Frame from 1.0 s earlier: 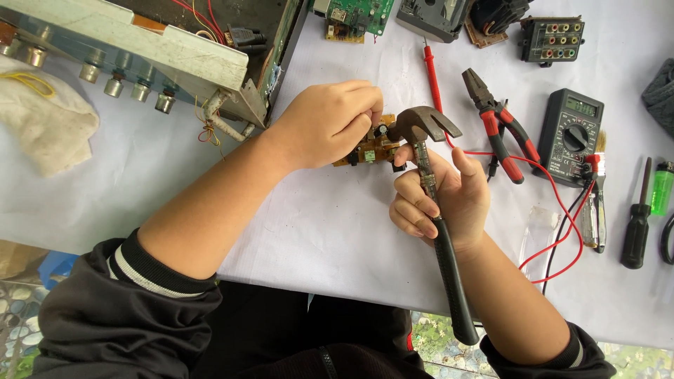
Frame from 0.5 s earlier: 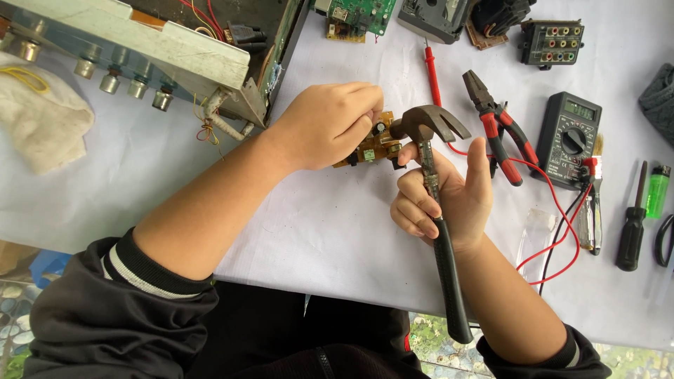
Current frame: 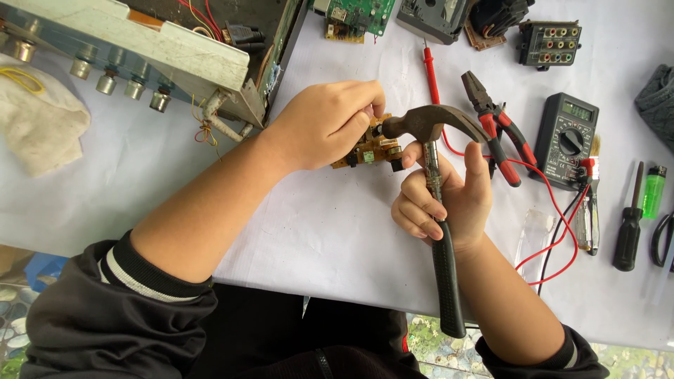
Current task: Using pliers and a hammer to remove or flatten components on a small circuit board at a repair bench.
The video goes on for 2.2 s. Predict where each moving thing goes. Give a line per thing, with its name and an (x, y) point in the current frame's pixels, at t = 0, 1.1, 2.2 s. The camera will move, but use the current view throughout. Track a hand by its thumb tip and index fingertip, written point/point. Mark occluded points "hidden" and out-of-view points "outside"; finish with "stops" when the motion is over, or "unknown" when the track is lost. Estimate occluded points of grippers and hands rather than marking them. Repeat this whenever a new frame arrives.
small brown circuit board: (370, 145) (368, 146) (376, 126)
left hand: (364, 104)/(373, 120) (370, 107)/(377, 112) (387, 114)/(368, 110)
right hand: (485, 149)/(408, 161) (478, 139)/(414, 157) (491, 130)/(441, 137)

